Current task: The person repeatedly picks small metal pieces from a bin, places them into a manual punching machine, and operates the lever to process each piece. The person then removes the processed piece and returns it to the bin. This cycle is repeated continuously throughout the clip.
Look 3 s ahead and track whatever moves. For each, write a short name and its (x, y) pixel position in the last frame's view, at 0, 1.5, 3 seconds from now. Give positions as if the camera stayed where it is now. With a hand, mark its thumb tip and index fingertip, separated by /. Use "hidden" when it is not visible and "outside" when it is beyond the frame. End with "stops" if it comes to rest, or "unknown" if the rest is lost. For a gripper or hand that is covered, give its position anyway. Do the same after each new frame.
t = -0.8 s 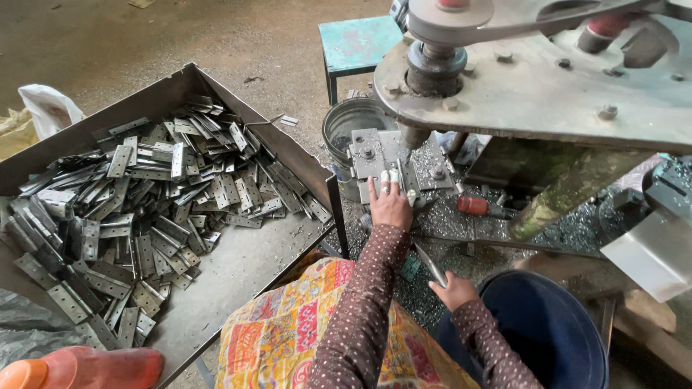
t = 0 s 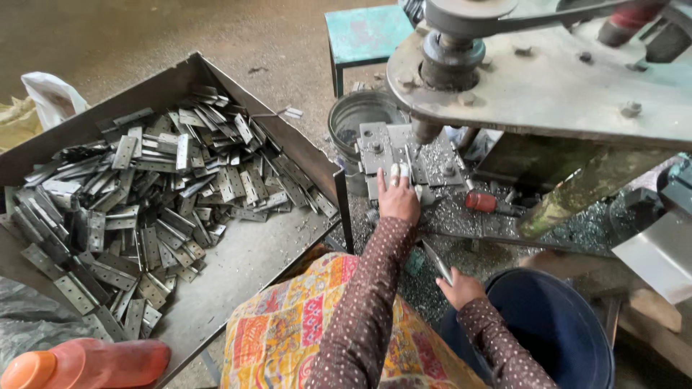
metal machine lever handle: (437, 263) (457, 269) (441, 259)
left hand: (412, 198)/(408, 201) (377, 216)/(369, 207) (409, 221)/(402, 198)
right hand: (438, 284)/(451, 280) (449, 279)/(467, 278) (443, 279)/(461, 275)

